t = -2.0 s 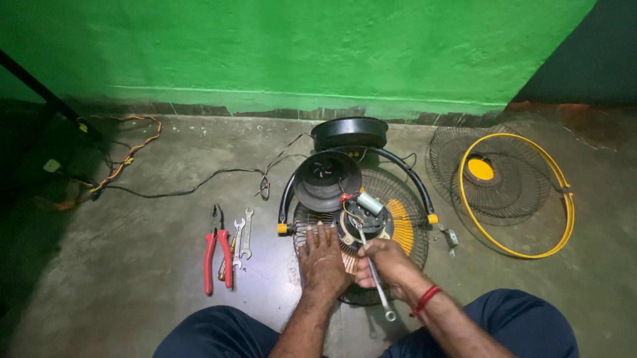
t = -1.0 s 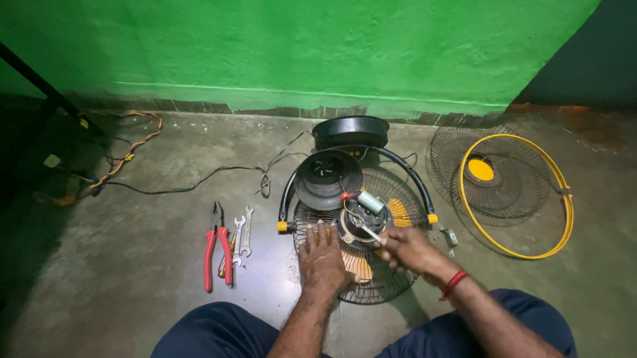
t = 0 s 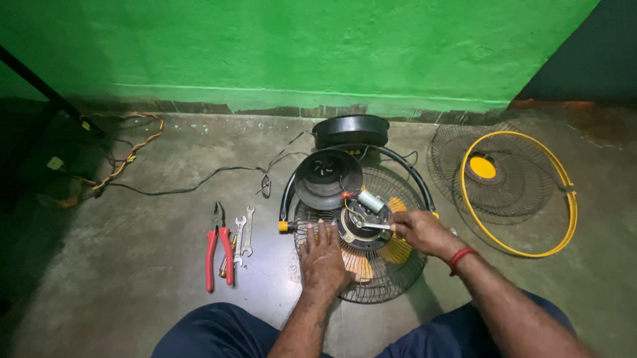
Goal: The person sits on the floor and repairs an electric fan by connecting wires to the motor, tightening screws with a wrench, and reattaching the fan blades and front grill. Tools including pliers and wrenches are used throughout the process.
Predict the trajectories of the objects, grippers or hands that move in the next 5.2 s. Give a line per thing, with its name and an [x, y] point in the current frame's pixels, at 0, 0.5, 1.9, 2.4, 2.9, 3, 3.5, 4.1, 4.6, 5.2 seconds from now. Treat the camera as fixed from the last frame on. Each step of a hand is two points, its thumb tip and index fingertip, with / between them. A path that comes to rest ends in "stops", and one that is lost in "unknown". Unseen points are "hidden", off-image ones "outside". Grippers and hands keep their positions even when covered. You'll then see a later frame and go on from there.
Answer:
long silver ring wrench: [398, 228] [385, 252] [397, 239] [377, 265] [386, 252] [397, 237] [387, 249] [364, 266] [399, 235] [382, 257]
right hand: [393, 228]/[389, 224] [377, 244]/[376, 249] [392, 235]/[387, 238] [373, 253]/[368, 258] [384, 244]/[377, 249] [394, 234]/[391, 235] [384, 246]/[379, 252] [364, 255]/[360, 260] [395, 232]/[393, 231] [379, 252]/[374, 256]

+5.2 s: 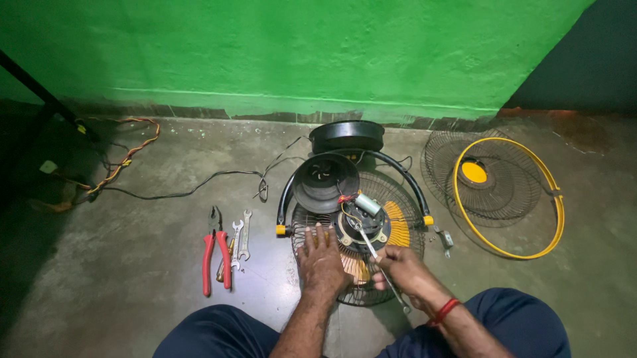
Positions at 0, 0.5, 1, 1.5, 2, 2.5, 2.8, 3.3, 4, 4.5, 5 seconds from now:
long silver ring wrench: [379, 264] [363, 273] [395, 243] [391, 263] [377, 264] [377, 270] stops
left hand: [351, 283]/[328, 225] [354, 278]/[329, 225] [353, 283]/[329, 226] [344, 249]/[333, 228] [353, 237]/[354, 231] [355, 232]/[356, 228] [359, 232]/[354, 228] [362, 235]/[353, 230] [360, 235]/[356, 229] stops
right hand: [376, 259]/[371, 263] [362, 261]/[358, 266] [389, 239]/[387, 239] [386, 261]/[384, 262] [376, 265]/[375, 260] [370, 235]/[383, 208] [369, 236]/[382, 212] [368, 237]/[384, 215] [368, 238]/[384, 215] [380, 249]/[370, 230] [377, 249]/[361, 229]

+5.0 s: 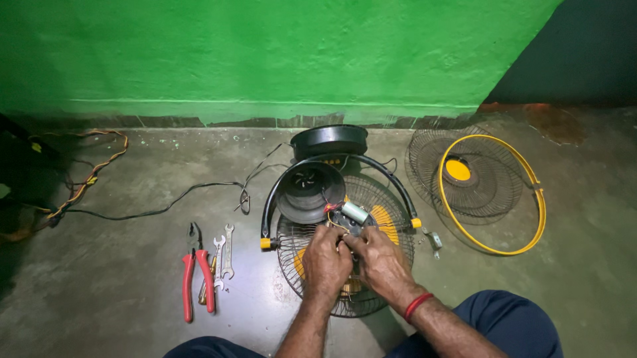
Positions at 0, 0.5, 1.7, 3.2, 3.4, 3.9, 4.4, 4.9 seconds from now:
right hand: [364, 255]/[347, 235] [359, 259]/[345, 238] [359, 264]/[347, 238] [359, 267]/[347, 238] [360, 267]/[347, 238] [360, 268]/[347, 238] [360, 267]/[347, 238] [372, 273]/[367, 260]

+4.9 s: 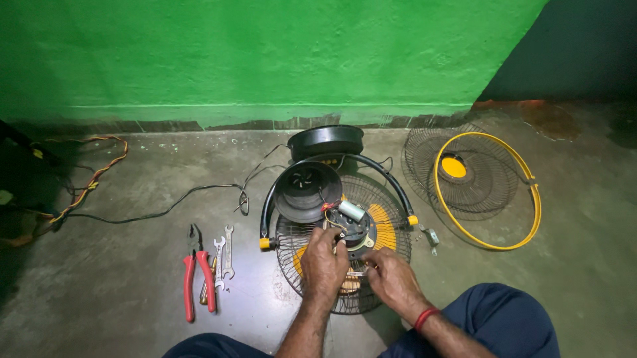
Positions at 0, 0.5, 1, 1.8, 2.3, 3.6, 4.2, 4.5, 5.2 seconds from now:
right hand: [371, 270]/[365, 258] [362, 263]/[355, 244] [362, 266]/[356, 248] [361, 266]/[355, 248] [362, 259]/[345, 234] [359, 257]/[351, 234] stops

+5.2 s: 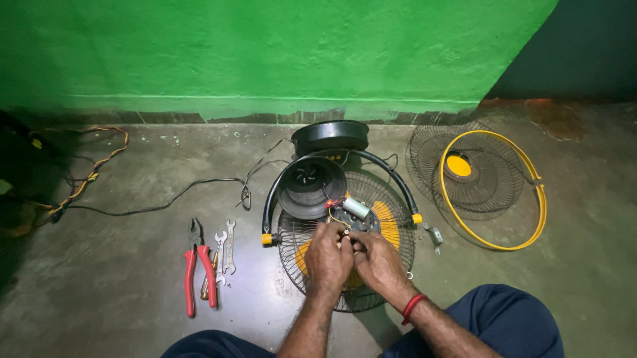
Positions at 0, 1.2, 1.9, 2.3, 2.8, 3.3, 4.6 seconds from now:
left hand: [345, 237]/[342, 230] [343, 248]/[330, 225] [344, 250]/[330, 226] [342, 251]/[330, 226] [340, 251]/[330, 226] [340, 249]/[330, 226] [321, 241]/[326, 233]
right hand: [360, 251]/[352, 234] [348, 243]/[344, 228] [346, 242]/[346, 226] [345, 243]/[347, 227] [347, 243]/[343, 227] [345, 242]/[342, 228] [360, 243]/[360, 235]

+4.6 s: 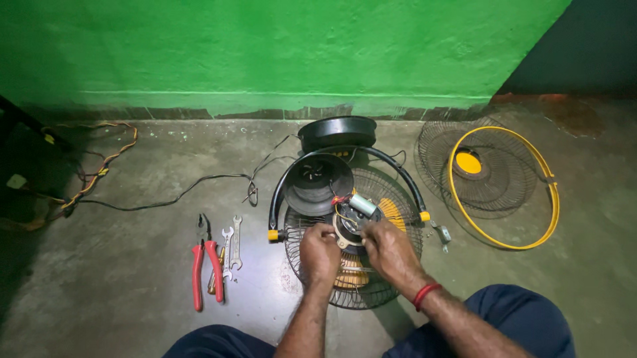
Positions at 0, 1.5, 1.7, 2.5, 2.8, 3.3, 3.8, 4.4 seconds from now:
long silver ring wrench: [356, 270] [356, 270] [356, 270] [356, 270] [356, 270] [356, 270] [362, 258] [369, 253]
left hand: [327, 238]/[333, 230] [329, 241]/[331, 237] [352, 244]/[351, 241] [376, 263]/[375, 252] [373, 258]/[371, 250] [353, 251]/[353, 244] [348, 256]/[343, 243] [335, 240]/[337, 238]
right hand: [366, 240]/[366, 233] [341, 264]/[346, 255] [370, 255]/[373, 253] [442, 242]/[441, 241] [442, 235]/[443, 234] [381, 270]/[381, 262] [379, 264]/[377, 255] [382, 263]/[384, 250]

